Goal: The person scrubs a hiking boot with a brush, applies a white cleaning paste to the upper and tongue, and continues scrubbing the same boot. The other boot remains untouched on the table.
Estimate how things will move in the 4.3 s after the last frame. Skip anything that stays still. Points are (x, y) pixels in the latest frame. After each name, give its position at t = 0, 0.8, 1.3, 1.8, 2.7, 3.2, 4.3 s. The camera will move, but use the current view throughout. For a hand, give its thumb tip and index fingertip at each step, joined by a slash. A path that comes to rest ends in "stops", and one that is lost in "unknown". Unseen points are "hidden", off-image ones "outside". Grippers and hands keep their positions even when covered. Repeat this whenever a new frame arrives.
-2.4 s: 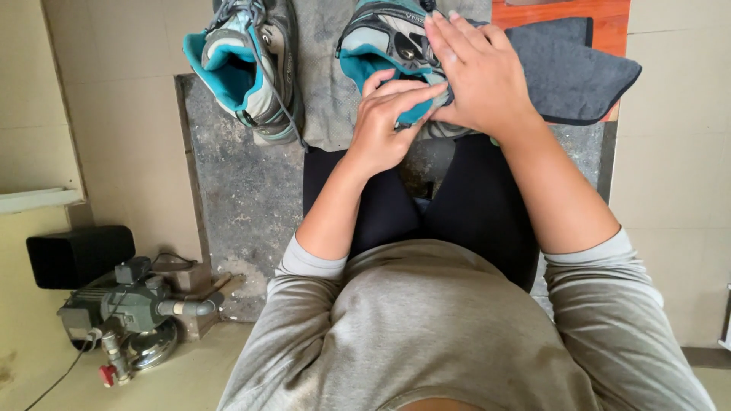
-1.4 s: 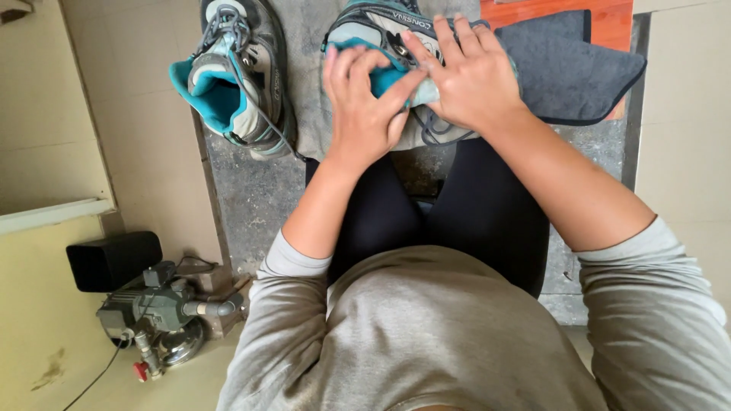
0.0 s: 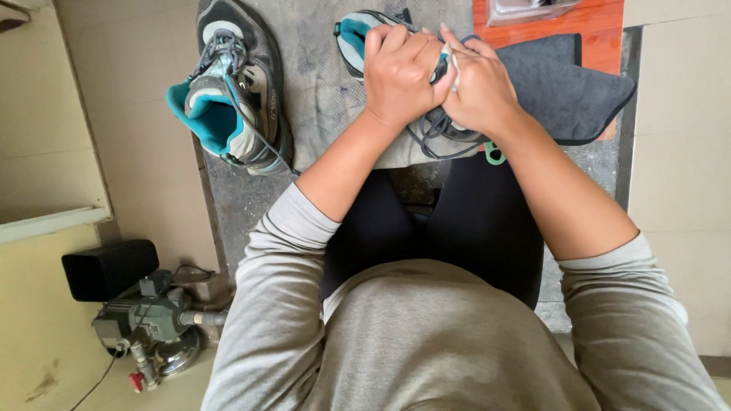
grey and teal hiking boot: (417, 78) (425, 88) (419, 98) (411, 101) (403, 98) (407, 103) (394, 108)
left hand: (450, 51)/(434, 51) (436, 81)/(416, 89) (425, 79)/(408, 94) (420, 69)/(402, 95) (408, 72)/(400, 96) (413, 80)/(408, 96) (380, 107)/(394, 108)
right hand: (449, 67)/(434, 43) (417, 96)/(442, 84) (408, 114)/(437, 95) (412, 111)/(437, 100) (416, 119)/(438, 107) (424, 95)/(439, 102) (475, 16)/(477, 9)

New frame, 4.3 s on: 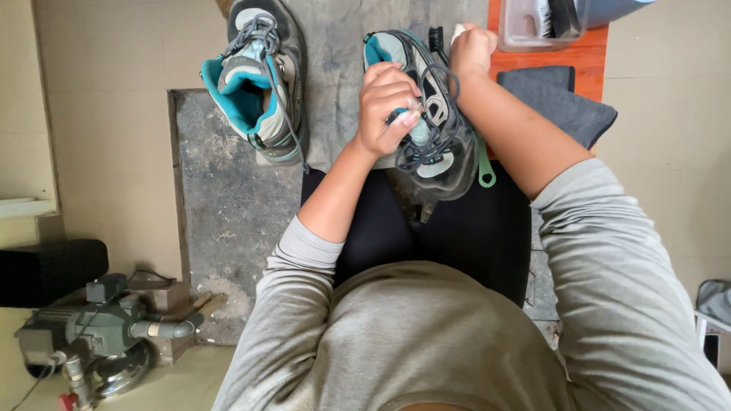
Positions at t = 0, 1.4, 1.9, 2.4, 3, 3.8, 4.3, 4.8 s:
grey and teal hiking boot: (423, 114) (415, 111) (428, 113) (426, 113) (427, 106) (432, 95) (431, 97) (404, 94)
left hand: (414, 110)/(419, 116) (428, 121)/(399, 78) (438, 120)/(436, 102) (454, 122)/(429, 132) (439, 94)/(433, 122) (398, 113)/(376, 76) (433, 110)/(390, 54) (417, 100)/(408, 66)
right hand: (474, 50)/(474, 46) (427, 124)/(417, 117) (440, 141)/(433, 123) (426, 135)/(441, 98) (422, 137)/(441, 68) (425, 117)/(441, 69) (447, 87)/(448, 85) (451, 69)/(445, 49)

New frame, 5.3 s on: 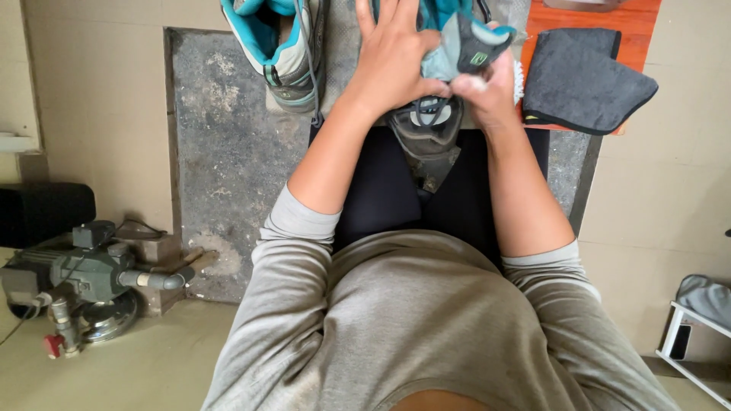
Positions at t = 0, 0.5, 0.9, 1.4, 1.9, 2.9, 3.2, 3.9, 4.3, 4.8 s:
left hand: (451, 95)/(430, 55) (438, 97)/(415, 66) (455, 58)/(425, 65) (423, 75)/(400, 53) (415, 86)/(408, 62) (423, 79)/(415, 60) (437, 51)/(414, 57) (474, 80)/(444, 41) (457, 39)/(453, 16) (459, 23)/(459, 54)
right hand: (451, 79)/(473, 27) (463, 35)/(474, 9) (466, 39)/(467, 15) (461, 41)/(464, 15) (463, 44)/(467, 18) (465, 43)/(469, 16) (466, 43)/(468, 17) (488, 30)/(467, 26) (458, 37)/(462, 35) (451, 44)/(462, 46)

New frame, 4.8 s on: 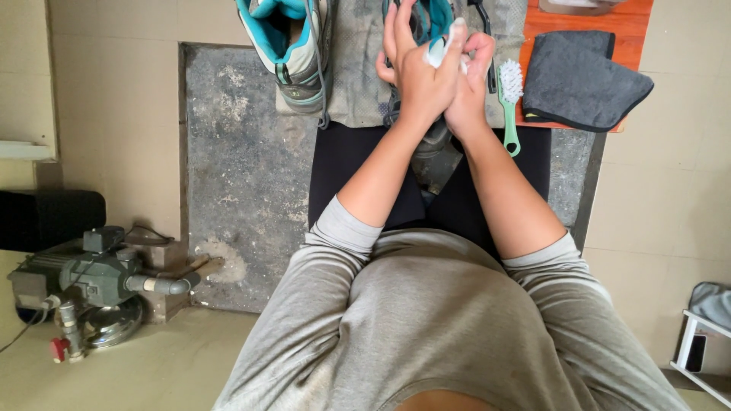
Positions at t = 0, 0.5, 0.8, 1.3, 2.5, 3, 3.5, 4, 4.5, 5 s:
grey and teal hiking boot: (425, 59) (427, 55) (423, 57) (424, 56) (409, 66) (409, 66) (409, 66) (409, 66) (416, 66) (416, 64)
left hand: (461, 32)/(462, 63) (454, 21)/(458, 43) (447, 24)/(453, 58) (467, 28)/(477, 4) (536, 92)/(551, 33) (435, 51)/outside (391, 59)/(371, 9) (443, 88)/(414, 42) (454, 81)/(432, 82) (427, 73)/(418, 83)
right hand: (454, 52)/(465, 54) (456, 53)/(467, 56) (455, 61)/(467, 61) (463, 49)/(472, 53) (503, 81)/(532, 10) outside (431, 32)/outside (459, 43)/(467, 17) (470, 78)/(483, 56) (475, 72)/(479, 62)

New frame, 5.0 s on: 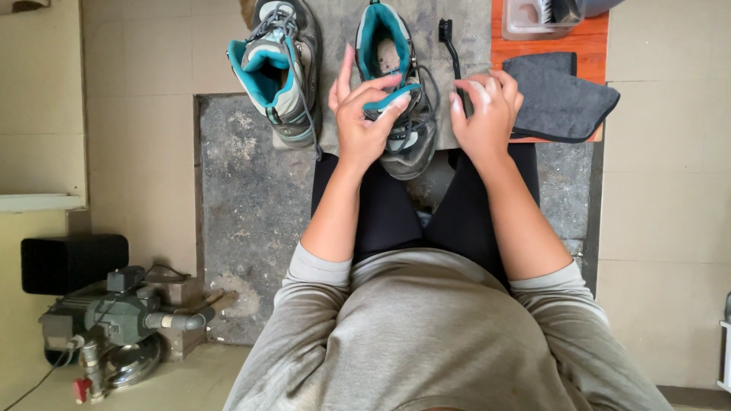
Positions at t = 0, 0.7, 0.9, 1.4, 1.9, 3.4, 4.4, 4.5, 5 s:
grey and teal hiking boot: (396, 91) (395, 86) (398, 83) (398, 80) (397, 78) (378, 11) outside outside (425, 8)
left hand: (406, 98)/(400, 107) (364, 99)/(382, 77) (382, 110)/(369, 94) (376, 101)/(372, 78) (402, 108)/(373, 105) (345, 63)/(342, 32) (347, 45)/(376, 33) (343, 43)/(372, 31) (413, 110)/(396, 67)
right hand: (455, 94)/(458, 85) (402, 111)/(407, 75) (407, 108)/(405, 75) (411, 108)/(408, 97) (426, 93)/(414, 59) (453, 95)/(485, 49) (467, 90)/(500, 43) (466, 93)/(500, 46) (488, 12)/outside

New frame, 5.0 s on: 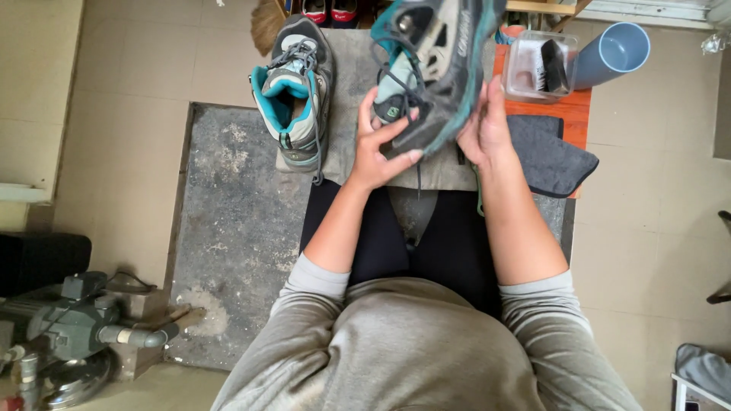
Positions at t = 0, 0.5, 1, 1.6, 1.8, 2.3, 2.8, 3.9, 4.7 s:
grey and teal hiking boot: (440, 66) (470, 108) (433, 83) (415, 95) (410, 99) (406, 103) (410, 99) (425, 111) (426, 116)
slim black brush: (462, 100) (462, 100) (462, 100) (462, 100) (462, 100) (467, 108) (529, 81) (552, 90) (550, 80)
left hand: (418, 153)/(408, 113) (461, 208)/(437, 179) (433, 185)/(351, 123) (356, 145)/(389, 133) (395, 161)/(346, 112) (406, 163)/(357, 114) (405, 164)/(391, 133) (407, 167)/(351, 127) (415, 173)/(394, 133)
right hand: (495, 78)/(461, 61) (491, 124)/(455, 103) (504, 119)/(454, 95) (470, 151)/(487, 134) (467, 149)/(480, 130) (468, 150)/(474, 121) (535, 124)/(537, 119) (561, 110)/(557, 97) (570, 114)/(570, 103)

